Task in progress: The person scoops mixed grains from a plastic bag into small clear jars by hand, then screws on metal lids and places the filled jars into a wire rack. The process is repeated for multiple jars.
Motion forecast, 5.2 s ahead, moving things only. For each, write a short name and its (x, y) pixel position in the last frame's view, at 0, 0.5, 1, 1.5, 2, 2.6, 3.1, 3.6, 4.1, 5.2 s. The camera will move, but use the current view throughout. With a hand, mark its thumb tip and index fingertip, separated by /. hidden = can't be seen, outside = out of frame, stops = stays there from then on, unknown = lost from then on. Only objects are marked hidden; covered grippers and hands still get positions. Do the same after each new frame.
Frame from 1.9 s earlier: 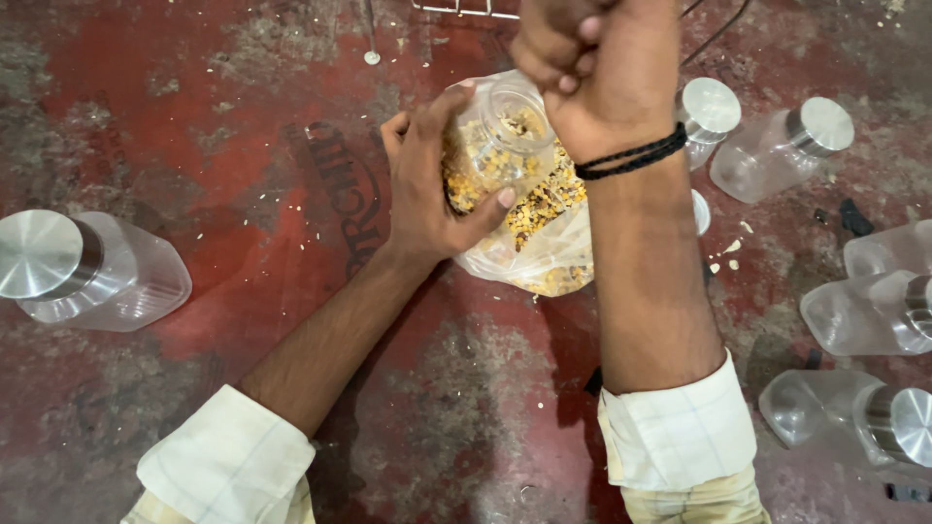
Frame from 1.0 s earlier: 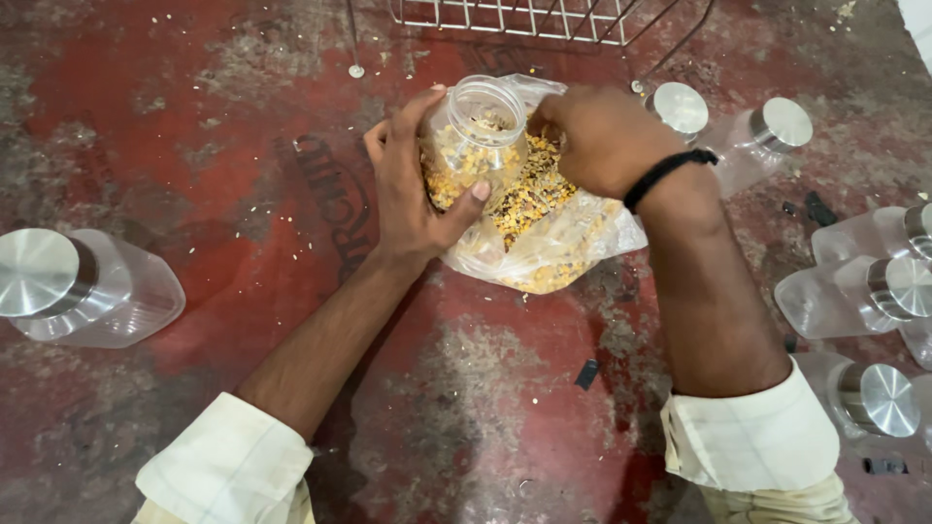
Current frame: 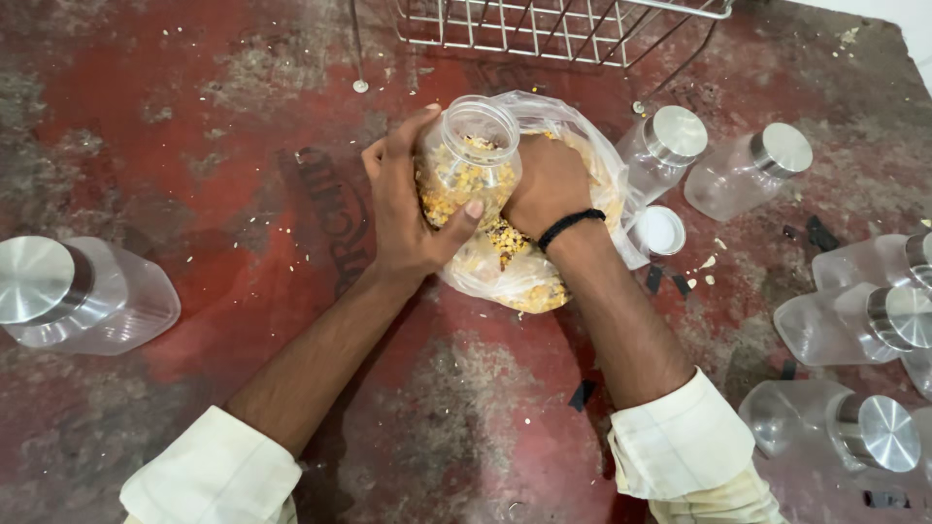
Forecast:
right hand: (493, 180)/(507, 174) (489, 128)/(497, 141) (533, 52)/(562, 104) outside/(598, 22) outside/(584, 17) outside/(557, 24) outside/(554, 24) outside/(575, 24) outside/(565, 40) outside/(590, 30)

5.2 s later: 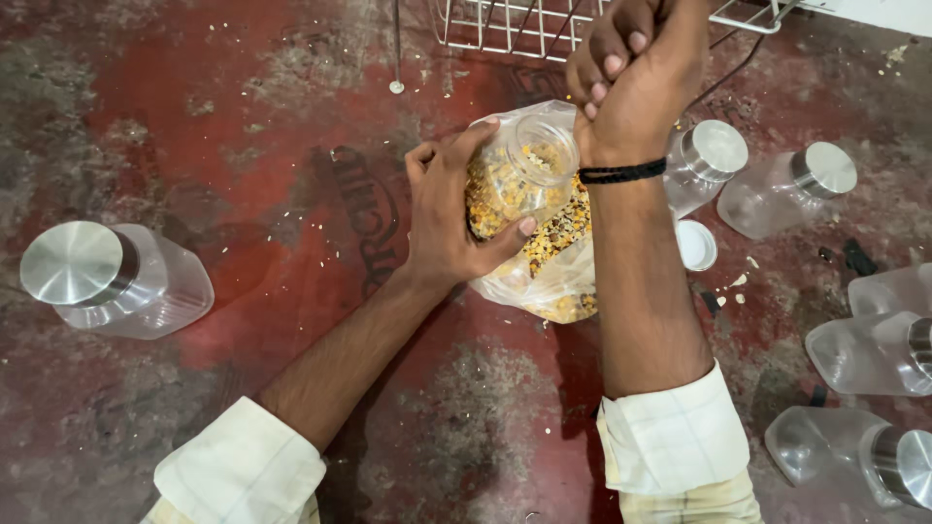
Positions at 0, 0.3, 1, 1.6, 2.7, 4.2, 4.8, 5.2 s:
small clear jar of mixed grains: (520, 178) (520, 176) (520, 181) (520, 180) (456, 142) (497, 161) stops
left hand: (532, 223)/(487, 129) (531, 225)/(487, 130) (531, 226)/(490, 132) (532, 226)/(490, 132) (450, 166)/(407, 102) (506, 193)/(458, 111) stops
right hand: outside/(643, 43) outside/(656, 45) outside/(624, 38) outside/(588, 52) (548, 172)/(546, 172) (525, 171)/(531, 161) (531, 171)/(543, 168) (531, 174)/(543, 174)

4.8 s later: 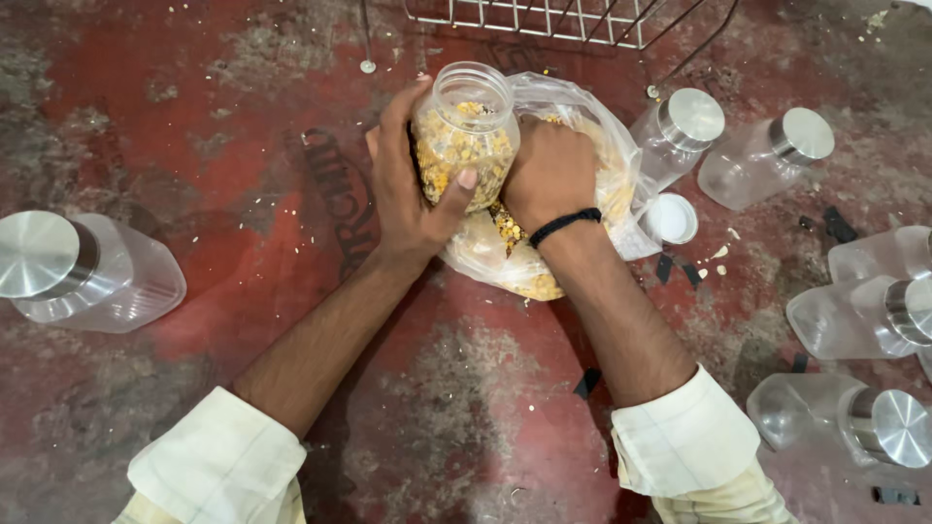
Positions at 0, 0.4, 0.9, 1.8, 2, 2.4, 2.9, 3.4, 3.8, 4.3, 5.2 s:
small clear jar of mixed grains: (465, 138) (464, 139) (461, 138) (472, 141) (469, 141) (485, 155) (490, 163) (498, 169) (501, 170) (499, 172) (461, 145)
left hand: (476, 167)/(419, 92) (474, 171)/(418, 92) (471, 166)/(416, 90) (482, 173)/(429, 90) (482, 175)/(428, 94) (499, 197)/(448, 100) (501, 206)/(459, 110) (512, 222)/(474, 115) (514, 221)/(473, 116) (512, 220)/(474, 118) (459, 175)/(418, 93)
right hand: (503, 149)/(516, 146) (504, 153)/(516, 152) (504, 148)/(515, 140) (517, 53)/(526, 104) (513, 57)/(531, 110) (522, 45)/(533, 101) outside/(611, 51) outside/(625, 46) outside/(615, 48) outside/(580, 56) (530, 121)/(525, 122)

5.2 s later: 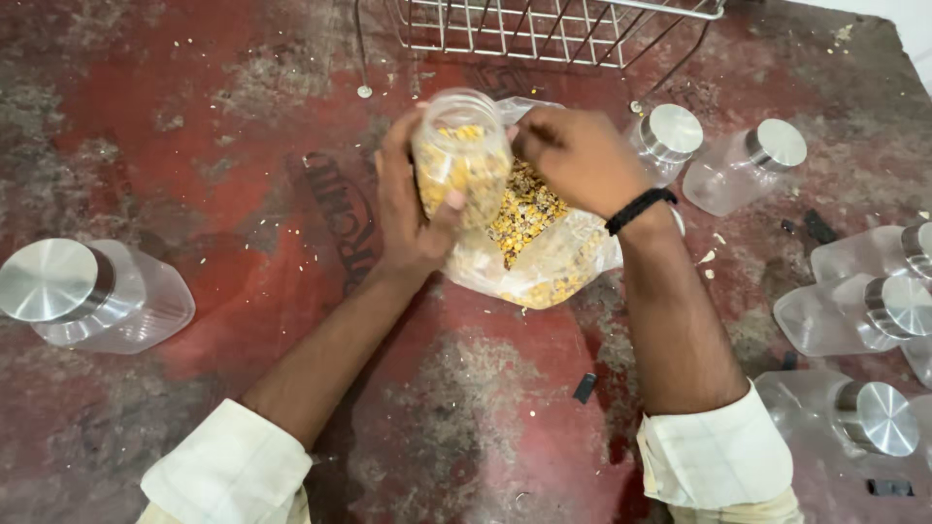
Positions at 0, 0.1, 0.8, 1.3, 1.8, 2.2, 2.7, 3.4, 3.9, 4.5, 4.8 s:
small clear jar of mixed grains: (462, 160) (441, 146) (471, 168) (471, 167) (474, 171) (473, 171) (478, 174) (479, 173) (480, 186) stops
round metal jar lid: (677, 223) (677, 223) (677, 223) (657, 234) (668, 210) (526, 106) (495, 117) (486, 145) (493, 163) (476, 151) (488, 156)
left hand: (460, 189)/(418, 112) (429, 172)/(391, 103) (475, 198)/(429, 118) (478, 198)/(431, 120) (480, 201)/(434, 119) (482, 204)/(434, 118) (488, 210)/(440, 119) (493, 220)/(444, 126) (496, 231)/(456, 137) stops
right hand: (526, 136)/(521, 137) (529, 164)/(506, 143) (542, 180)/(541, 161) (650, 216)/(660, 202) (681, 224)/(655, 193) (558, 64)/(551, 45) (507, 71)/(504, 76) (502, 206)/(486, 89) (504, 220)/(485, 122) (527, 188)/(499, 99) (497, 206)/(502, 117)

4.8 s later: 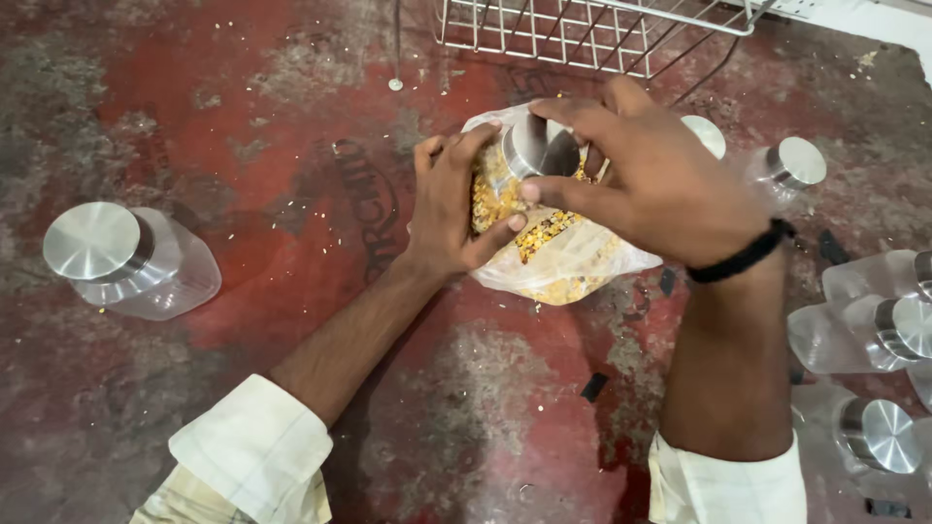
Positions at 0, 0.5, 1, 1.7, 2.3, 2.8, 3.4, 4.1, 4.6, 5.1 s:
small clear jar of mixed grains: (514, 176) (517, 179) (517, 182) (523, 187) (519, 174) (512, 170) (507, 74) outside outside outside
round metal jar lid: (542, 148) (544, 155) (546, 159) (555, 162) (545, 140) (533, 125) (524, 17) outside outside outside
left hand: (525, 222)/(489, 128) (530, 227)/(496, 130) (526, 228)/(496, 132) (528, 230)/(500, 137) (527, 229)/(495, 120) (532, 210)/(483, 110) (525, 126)/(462, 13) (532, 39)/outside (528, 50)/outside (531, 59)/outside
right hand: (535, 200)/(545, 113) (558, 209)/(532, 102) (576, 127)/(577, 132) (544, 217)/(549, 126) (518, 180)/(555, 111) (492, 133)/(556, 114) (526, 130)/(530, 33) outside outside outside

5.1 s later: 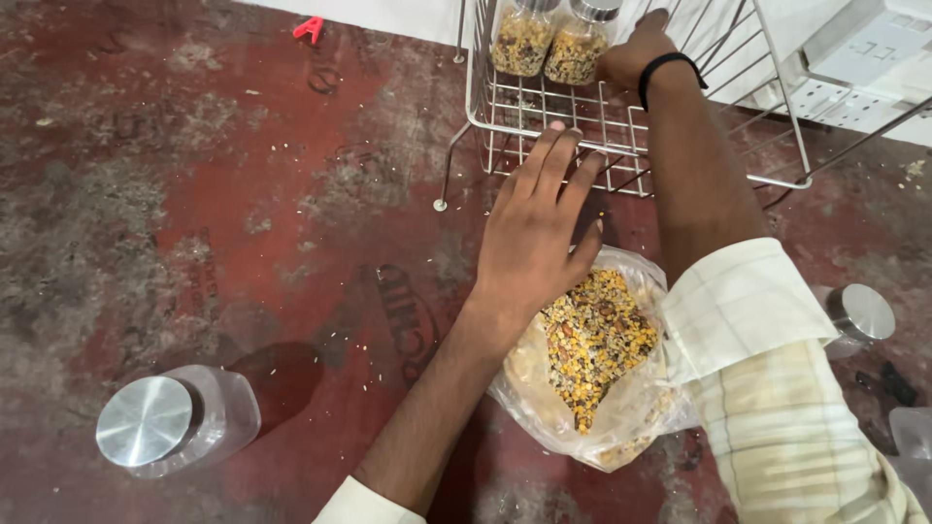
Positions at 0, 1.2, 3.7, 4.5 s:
small clear jar of mixed grains: (580, 44) (597, 85) stops
round metal jar lid: (596, 6) (611, 48) hidden hidden
empty clear jar with metal lid: hidden (728, 301) (795, 316) outside
left hand: (595, 227)/(593, 156) (691, 299)/(689, 236) (707, 136)/(711, 75) (828, 421)/(831, 266)
right hand: (604, 69)/(658, 28) (694, 270)/(708, 225) (731, 284)/(754, 228) (905, 330)/(890, 290)

